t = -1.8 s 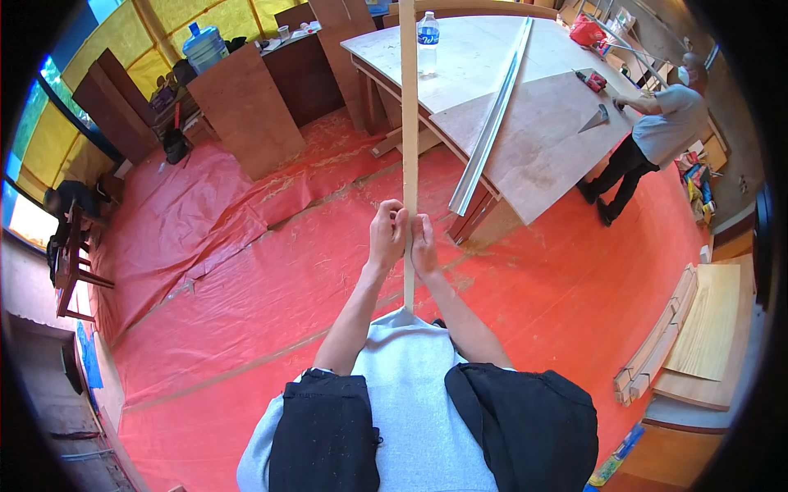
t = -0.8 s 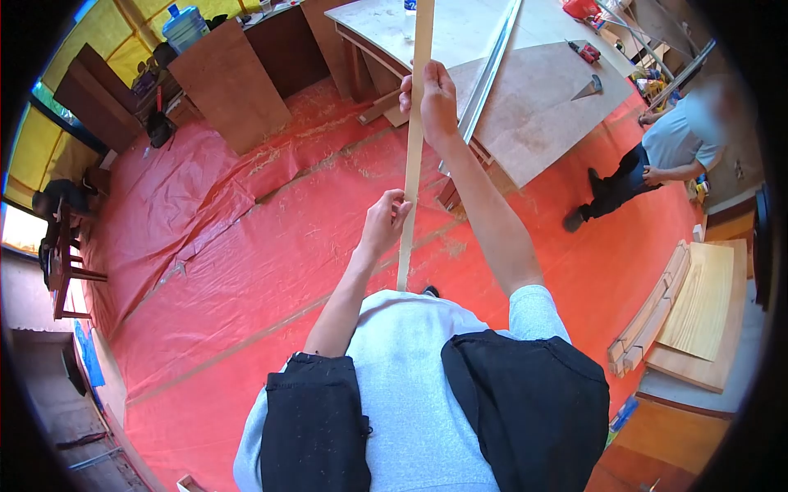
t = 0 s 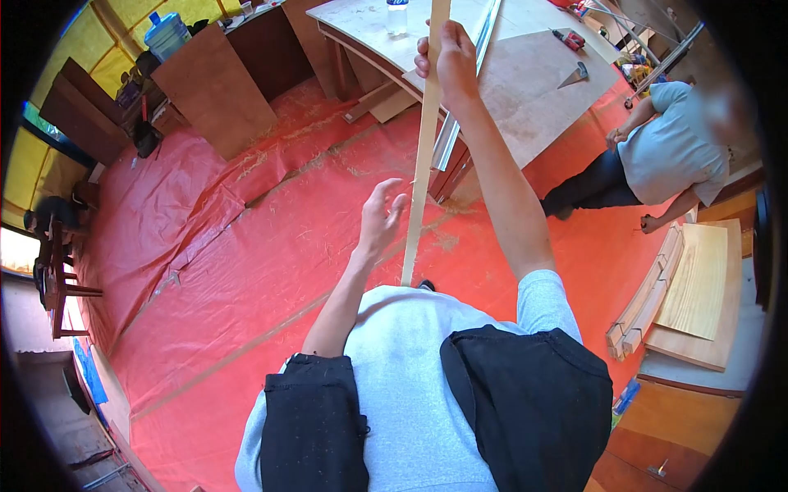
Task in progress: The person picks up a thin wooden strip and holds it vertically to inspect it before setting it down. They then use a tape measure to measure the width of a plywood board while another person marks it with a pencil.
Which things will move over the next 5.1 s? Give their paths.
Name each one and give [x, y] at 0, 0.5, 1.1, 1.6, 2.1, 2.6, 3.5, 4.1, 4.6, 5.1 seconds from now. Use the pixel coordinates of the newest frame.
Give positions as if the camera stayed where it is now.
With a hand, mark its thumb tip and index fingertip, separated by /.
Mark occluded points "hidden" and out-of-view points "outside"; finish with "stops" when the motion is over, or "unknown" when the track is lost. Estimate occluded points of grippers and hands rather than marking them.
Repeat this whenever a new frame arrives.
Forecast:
long thin wooden strip: [427, 133] [417, 142] [405, 145] [374, 161] [360, 174] [347, 202] [327, 294] [317, 388] [235, 406] [185, 355]
left hand: [400, 194]/[396, 183] [393, 187]/[395, 187] [395, 223]/[392, 223] [366, 236]/[363, 237] [344, 255]/[346, 257] [354, 277]/[354, 277] [349, 330]/[345, 331] [326, 409]/[324, 410] [269, 413]/[267, 411] [202, 369]/[201, 367]
right hand: [447, 24]/[427, 27] [437, 18]/[418, 22] outside/[407, 2] outside outside outside/[312, 3] [229, 51]/[213, 72] [136, 143]/[133, 139] [48, 281]/[57, 264] [41, 204]/[51, 196]

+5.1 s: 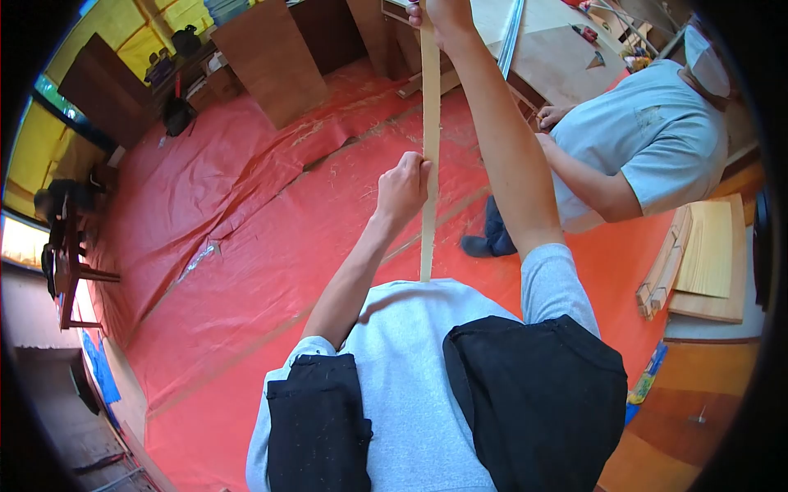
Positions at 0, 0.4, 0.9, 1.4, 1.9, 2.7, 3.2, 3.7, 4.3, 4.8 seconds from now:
long thin wooden strip: [432, 133] [428, 114] [453, 99] [439, 76] [418, 103] [400, 109] [412, 112] [437, 110] [402, 115] [404, 118]
left hand: [426, 163]/[419, 166] [408, 159]/[403, 165] [422, 159]/[418, 165] [448, 110]/[449, 110] [423, 113]/[427, 116] [405, 114]/[408, 117] [416, 112]/[418, 116] [439, 113]/[442, 116] [405, 108]/[407, 112] [405, 109]/[409, 114]
right hand: outside outside outside [453, 16]/[459, 14] [438, 115]/[445, 119] [435, 195]/[442, 198] [423, 177]/[428, 181] [434, 183]/[443, 187] [435, 206]/[444, 208] [416, 189]/[427, 194]

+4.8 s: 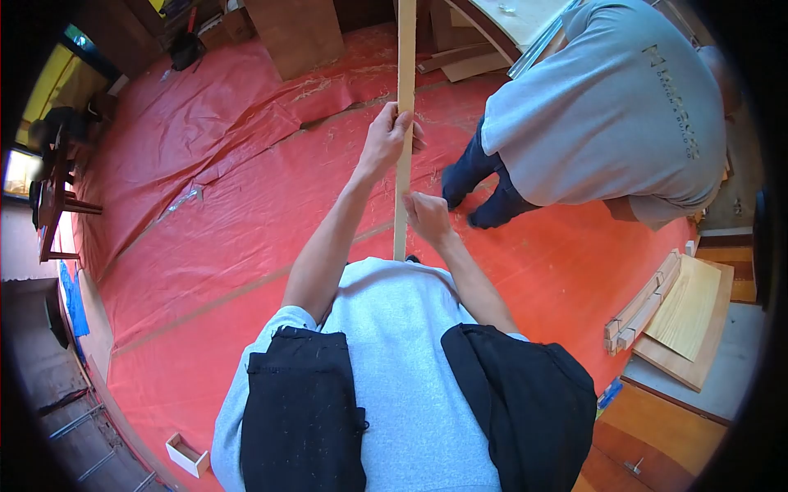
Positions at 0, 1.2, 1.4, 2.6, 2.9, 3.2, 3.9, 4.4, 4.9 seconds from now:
long thin wooden strip: [405, 121] [399, 137] [398, 138] [405, 135] [400, 138] [391, 134] [394, 105] [379, 94] [387, 92]
left hand: [409, 110]/[412, 117] [399, 110]/[401, 115] [398, 110]/[400, 115] [407, 106]/[409, 110] [401, 104]/[401, 112] [388, 86]/[388, 95] [381, 35]/[386, 45] [387, 33]/[388, 43] [392, 27]/[392, 39]
right hand: [402, 200]/[413, 207] [404, 219]/[413, 223] [406, 223]/[414, 228] [410, 237]/[415, 238] [424, 258]/[428, 255] [408, 236]/[418, 235] [427, 205]/[442, 213] [446, 250]/[456, 245] [404, 213]/[414, 214]

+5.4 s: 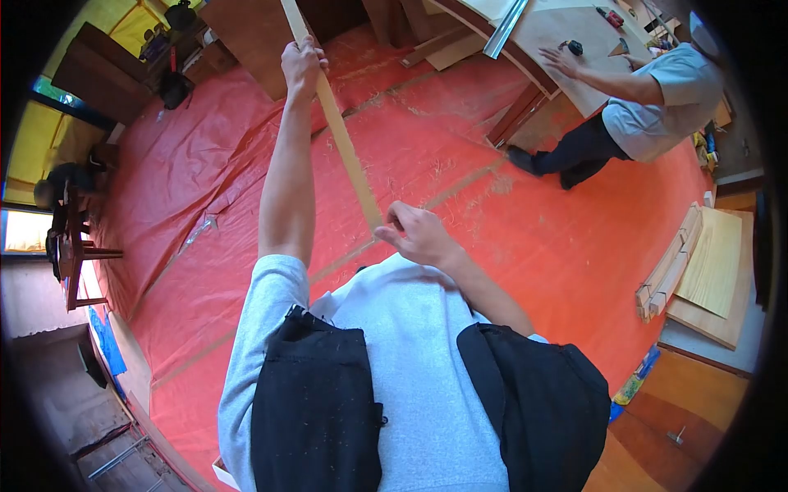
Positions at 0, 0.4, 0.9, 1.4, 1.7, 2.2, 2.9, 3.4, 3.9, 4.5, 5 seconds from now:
long thin wooden strip: [327, 98] [324, 105] [312, 105] [313, 103] [308, 100] [301, 95] [292, 93] [292, 93] [312, 93] [302, 78] [290, 82]
left hand: [310, 36]/[313, 45] [304, 40]/[310, 51] [286, 42]/[292, 50] [288, 43]/[295, 51] [282, 42]/[288, 51] [274, 38]/[283, 47] [267, 46]/[276, 55] [271, 46]/[281, 55] [295, 43]/[304, 55] [282, 16]/[288, 27] [269, 22]/[277, 32]
right hand: [380, 230]/[395, 224] [373, 222]/[387, 225] [381, 238]/[395, 235] [386, 253]/[398, 254] [393, 239]/[406, 233] [365, 222]/[385, 223] [347, 215]/[366, 204] [329, 198]/[344, 198] [355, 263]/[370, 262] [349, 204]/[363, 194] [346, 206]/[352, 203]

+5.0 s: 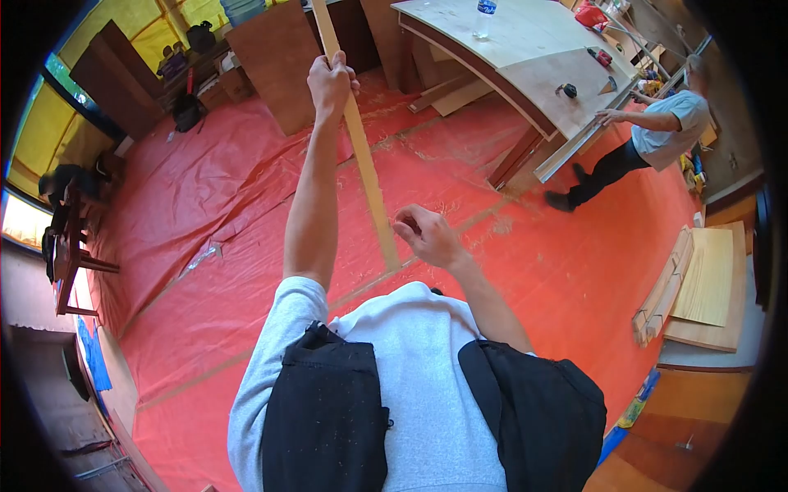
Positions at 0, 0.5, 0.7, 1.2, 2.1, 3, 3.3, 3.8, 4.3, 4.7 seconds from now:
long thin wooden strip: [351, 111] [328, 122] [300, 97] [123, 51] outside outside outside outside outside outside
left hand: [341, 53]/[344, 64] [329, 58]/[333, 69] [322, 57]/[329, 66] [312, 69]/[317, 82] [429, 36]/[438, 44] [484, 54]/[478, 51] [480, 59]/[474, 55] [489, 53]/[484, 47] [447, 76]/[441, 68] [454, 71]/[448, 59]
right hand: [399, 224]/[403, 222] [381, 237]/[383, 236] [373, 243]/[379, 244] [344, 308]/[356, 308] [493, 198]/[493, 195] [516, 128]/[517, 134] [505, 116]/[507, 123] [509, 109]/[511, 118] [511, 122]/[514, 129] [533, 157]/[534, 162]

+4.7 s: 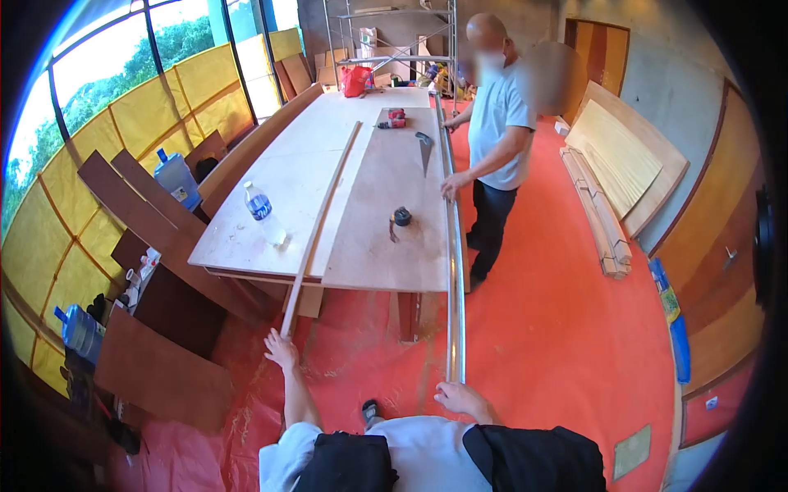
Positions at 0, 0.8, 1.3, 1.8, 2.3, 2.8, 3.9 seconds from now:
long thin wooden strip: [319, 221] [358, 251] stops
left hand: [288, 340]/[273, 331] [372, 472]/[371, 473] [372, 475]/[371, 475] [377, 464]/[374, 463] [383, 468]/[380, 466] [382, 476]/[379, 475] [383, 483]/[382, 483]
right hand: [435, 396]/[438, 390] [432, 435]/[419, 400] [266, 226]/[238, 130] [165, 365]/[98, 358] [108, 311]/[97, 302] [513, 397]/[520, 391] [478, 428]/[479, 428]

